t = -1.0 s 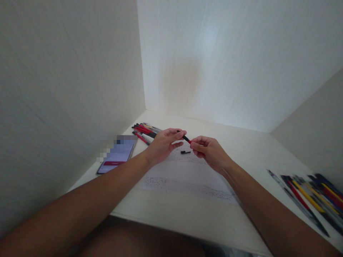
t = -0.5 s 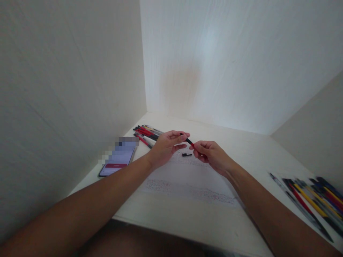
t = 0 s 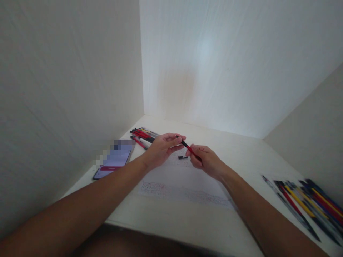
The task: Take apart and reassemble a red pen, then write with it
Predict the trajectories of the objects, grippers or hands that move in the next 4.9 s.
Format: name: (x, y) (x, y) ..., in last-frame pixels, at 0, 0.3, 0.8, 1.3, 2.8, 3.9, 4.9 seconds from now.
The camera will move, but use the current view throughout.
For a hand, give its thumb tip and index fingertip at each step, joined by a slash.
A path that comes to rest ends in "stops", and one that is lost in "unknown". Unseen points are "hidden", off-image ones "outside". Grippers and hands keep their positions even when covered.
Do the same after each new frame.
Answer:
red pen with black grip: (190, 149) (190, 148) (197, 137) (204, 150) (172, 168) (175, 167) (174, 166)
left hand: (183, 139)/(182, 139) (183, 140)/(182, 140) (185, 142)/(183, 142) (145, 185)/(150, 178) (144, 228)/(159, 190) (141, 224)/(156, 190) (142, 227)/(156, 191)
right hand: (191, 143)/(186, 155) (187, 149)/(190, 158) (210, 133)/(198, 135) (193, 151)/(194, 155) (160, 170)/(160, 174) stops

